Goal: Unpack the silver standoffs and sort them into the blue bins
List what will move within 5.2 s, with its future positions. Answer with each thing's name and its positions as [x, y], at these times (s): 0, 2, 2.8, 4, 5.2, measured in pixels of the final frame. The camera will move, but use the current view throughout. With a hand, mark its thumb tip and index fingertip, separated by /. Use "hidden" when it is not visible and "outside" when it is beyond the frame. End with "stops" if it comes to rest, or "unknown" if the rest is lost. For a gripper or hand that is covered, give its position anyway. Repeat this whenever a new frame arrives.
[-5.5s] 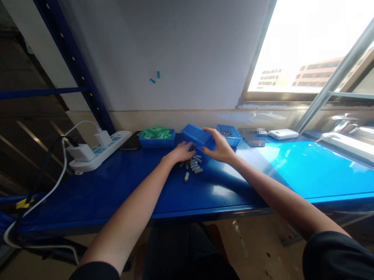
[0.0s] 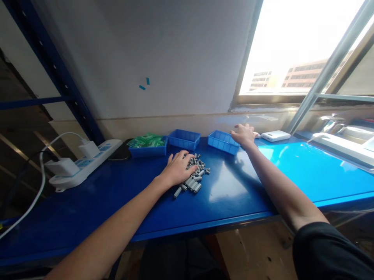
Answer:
bunch of green plastic bags: [147, 142] [155, 138] [154, 106] [172, 162] [179, 168]
left hand: [196, 165]/[194, 158] [167, 148]/[159, 145] [163, 113]/[155, 107] [166, 148]/[160, 146] [177, 161]/[177, 152]
right hand: [230, 131]/[233, 129] [200, 143]/[204, 143] [200, 143]/[204, 143] [181, 163]/[180, 157] [181, 165]/[178, 152]

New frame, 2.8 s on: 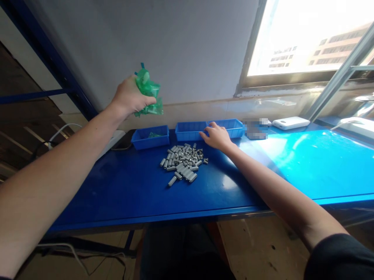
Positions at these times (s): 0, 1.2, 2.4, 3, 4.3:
blue plastic bin: [191, 131] [191, 131] [191, 131] [190, 129] [182, 133]
blue plastic bin: [228, 128] [228, 128] [228, 128] [230, 127] [219, 131]
bunch of green plastic bags: [147, 93] [171, 152] [179, 157] [184, 156] [184, 156]
left hand: [156, 100]/[149, 94] [166, 138]/[160, 136] [173, 151]/[175, 142] [160, 136]/[161, 127] [172, 136]/[173, 128]
right hand: [200, 132]/[204, 132] [178, 153]/[178, 147] [177, 155]/[176, 142] [199, 126]/[200, 121] [195, 130]/[197, 131]

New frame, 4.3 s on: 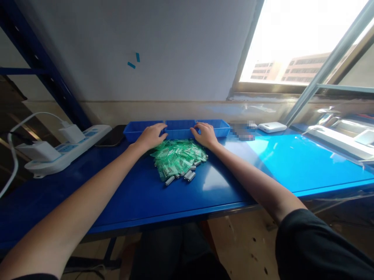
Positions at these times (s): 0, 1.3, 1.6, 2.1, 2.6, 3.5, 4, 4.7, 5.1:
small green plastic bag: hidden hidden hidden hidden hidden [138, 154] [137, 137] hidden hidden
left hand: [167, 133]/[168, 126] [166, 136]/[166, 129] [165, 131]/[166, 128] [165, 143]/[166, 137] [157, 150]/[156, 143] [144, 131]/[137, 119] [139, 138]/[134, 129] [161, 136]/[163, 129] [164, 136]/[165, 127]
right hand: [191, 128]/[193, 130] [191, 133]/[191, 132] [191, 133]/[192, 131] [176, 143]/[175, 141] [176, 142]/[174, 142] [175, 137]/[173, 130] [172, 144]/[170, 138] [190, 134]/[193, 128] [189, 132]/[192, 129]

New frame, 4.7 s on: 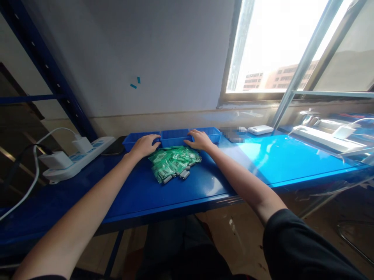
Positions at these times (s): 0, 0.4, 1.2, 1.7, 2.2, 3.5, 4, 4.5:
left hand: [159, 143]/[161, 136] [162, 143]/[163, 135] [162, 143]/[164, 136] [163, 142]/[164, 138] [161, 146]/[161, 144] [157, 142]/[160, 138] [162, 142]/[164, 137] [147, 126]/[151, 122]
right hand: [185, 140]/[187, 134] [184, 138]/[187, 135] [185, 138]/[187, 134] [184, 138]/[186, 133] [172, 148]/[172, 144] [176, 141]/[173, 139] [174, 144]/[171, 141] [173, 144]/[171, 138]

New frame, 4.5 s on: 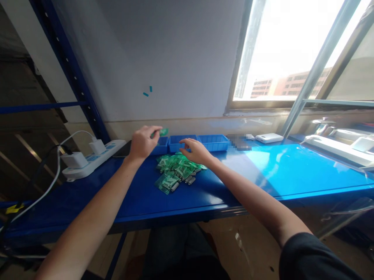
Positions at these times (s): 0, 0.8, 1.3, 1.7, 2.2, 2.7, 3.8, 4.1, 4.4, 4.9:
small green plastic bag: hidden hidden hidden hidden hidden hidden [180, 158] [177, 152] [154, 132] hidden
left hand: [157, 132]/[161, 128] [162, 131]/[165, 126] [166, 159]/[172, 152] [161, 137]/[162, 135] [159, 152]/[164, 144] [157, 140]/[162, 135] [158, 143]/[161, 135] [177, 154]/[181, 148] [150, 136]/[154, 127] [181, 153]/[183, 144]
right hand: [181, 150]/[179, 144] [182, 141]/[178, 135] [181, 150]/[180, 147] [175, 152]/[174, 146] [177, 151]/[176, 148] [177, 155]/[175, 152] [178, 161]/[182, 157] [181, 148]/[180, 150] [183, 149]/[185, 144] [180, 148]/[178, 151]

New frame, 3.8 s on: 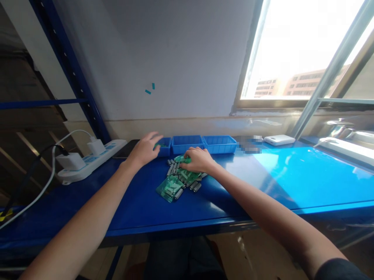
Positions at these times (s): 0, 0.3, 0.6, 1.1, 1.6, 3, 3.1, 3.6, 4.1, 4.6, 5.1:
small green plastic bag: [184, 161] [180, 155] [156, 133] hidden hidden hidden hidden hidden hidden hidden hidden
small green plastic bag: hidden hidden hidden hidden hidden [203, 167] [204, 165] [188, 149] [154, 141] hidden hidden
small green plastic bag: hidden hidden hidden hidden hidden hidden hidden hidden [214, 159] [195, 145] [162, 132]
left hand: [160, 144]/[164, 136] [180, 157]/[185, 150] [152, 137]/[156, 127] [185, 156]/[187, 145] [166, 139]/[163, 128] [162, 141]/[162, 131] [160, 144]/[159, 133] [187, 150]/[189, 145] [143, 147]/[151, 143] [176, 149]/[177, 137] [162, 134]/[158, 125]
right hand: [181, 164]/[185, 160] [185, 150]/[183, 152] [187, 151]/[190, 145] [184, 150]/[182, 153] [186, 150]/[186, 151] [200, 174]/[194, 159] [204, 174]/[197, 163] [191, 143]/[190, 143] [212, 165]/[212, 158] [199, 147]/[195, 143] [193, 149]/[193, 141]

